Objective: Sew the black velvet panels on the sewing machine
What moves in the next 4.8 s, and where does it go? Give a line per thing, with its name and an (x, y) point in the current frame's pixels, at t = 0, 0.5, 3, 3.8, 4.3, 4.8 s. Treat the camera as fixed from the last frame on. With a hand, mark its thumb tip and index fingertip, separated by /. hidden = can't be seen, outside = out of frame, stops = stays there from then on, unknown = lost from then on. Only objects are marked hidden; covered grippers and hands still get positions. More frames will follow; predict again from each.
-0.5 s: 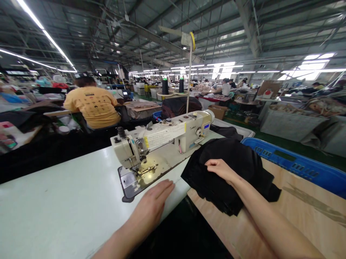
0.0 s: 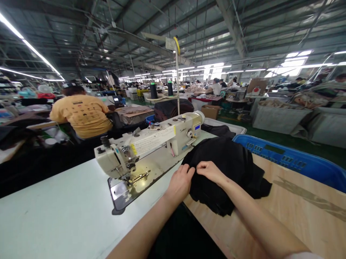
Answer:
black velvet panel: (224, 167) (224, 167) (222, 168) outside (12, 239) outside
left hand: (188, 177)/(195, 170) (189, 169)/(193, 169) (210, 185)/(195, 150) outside unknown
right hand: (192, 169)/(197, 173) (192, 168)/(197, 172) (223, 156)/(224, 156) (112, 198)/(120, 195) (68, 225)/(25, 239) (124, 254)/(121, 255)

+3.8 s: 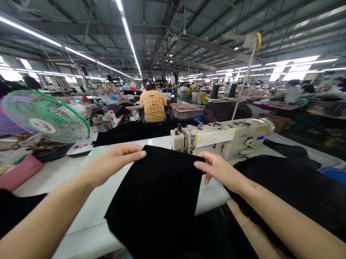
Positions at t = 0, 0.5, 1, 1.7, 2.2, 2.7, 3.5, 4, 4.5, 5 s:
black velvet panel: (157, 201) (142, 161) (158, 205) (157, 195) (165, 196) (176, 187) (178, 183) (178, 179) (150, 200) (165, 207)
right hand: (192, 164)/(194, 165) (199, 164)/(189, 160) (190, 207)/(186, 206) (177, 177)/(178, 179) (192, 176)/(193, 173) (202, 168)/(201, 165) (204, 166)/(204, 166) (205, 162)/(206, 164) (189, 217)/(192, 213) (198, 210)/(194, 214)

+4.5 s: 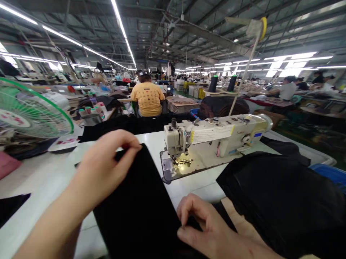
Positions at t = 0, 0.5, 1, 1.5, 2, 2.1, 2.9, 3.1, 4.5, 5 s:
black velvet panel: (135, 212) (157, 211) (159, 197) (157, 188) (155, 164) (155, 161) (145, 155) (130, 153) (118, 160) (118, 160)
black velvet panel: (278, 198) (278, 198) (278, 198) (278, 198) (278, 198) (278, 198) (278, 198) (268, 189) (192, 177) (169, 237)
right hand: (182, 231)/(185, 225) (192, 213)/(187, 218) (191, 208)/(185, 211) (191, 209)/(183, 209) (182, 180)/(177, 181) (180, 174)/(176, 176) (245, 179)/(244, 172) (255, 188)/(257, 190) (217, 159)/(211, 156) (244, 245)/(229, 229)

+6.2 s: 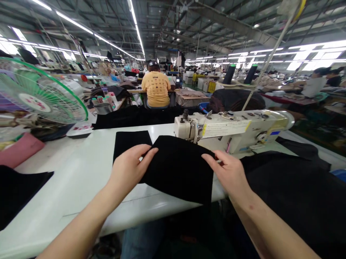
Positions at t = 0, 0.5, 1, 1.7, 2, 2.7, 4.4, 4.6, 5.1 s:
black velvet panel: (178, 169) (176, 185) (173, 200) (169, 186) (171, 187) (179, 181) (168, 176) (161, 194) (169, 191)

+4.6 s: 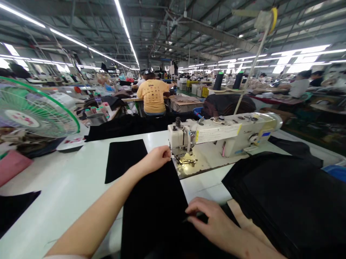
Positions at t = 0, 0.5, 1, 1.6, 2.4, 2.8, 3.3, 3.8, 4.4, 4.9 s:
black velvet panel: (154, 209) (164, 203) (164, 196) (161, 171) (154, 152) (137, 153) (133, 158) stops
black velvet panel: (284, 198) (284, 198) (284, 198) (284, 198) (284, 198) (284, 198) (301, 198) (255, 201) (277, 187) hidden
left hand: (169, 159)/(169, 158) (174, 164)/(174, 162) (175, 160)/(174, 154) (179, 193)/(185, 189) (170, 159)/(172, 154) (145, 160)/(146, 153) (169, 173)/(174, 168) (211, 173)/(215, 177) (249, 143)/(243, 153) (289, 103)/(289, 120)
right hand: (192, 217)/(187, 218) (198, 210)/(193, 215) (198, 208)/(192, 212) (189, 191)/(183, 191) (195, 182)/(188, 177) (256, 188)/(258, 188) (267, 177)/(265, 179) (244, 179)/(232, 169) (283, 199)/(297, 179) (253, 193)/(248, 181)

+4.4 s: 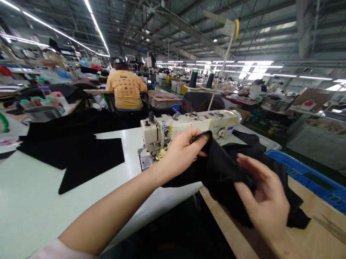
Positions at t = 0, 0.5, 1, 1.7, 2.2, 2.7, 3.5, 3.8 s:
black velvet panel: (216, 169) hidden hidden hidden hidden (123, 223) (122, 210) (122, 208)
left hand: (210, 137)/(206, 145) (232, 100)/(233, 114) (203, 100)/(190, 103) (108, 143)/(74, 152) unknown
right hand: (235, 181)/(243, 163) (218, 180)/(215, 170) (284, 160)/(292, 136) (182, 144)/(185, 149) (215, 179)/(204, 171) (171, 206)/(175, 216) (167, 175)/(169, 170) (172, 171)/(172, 169)

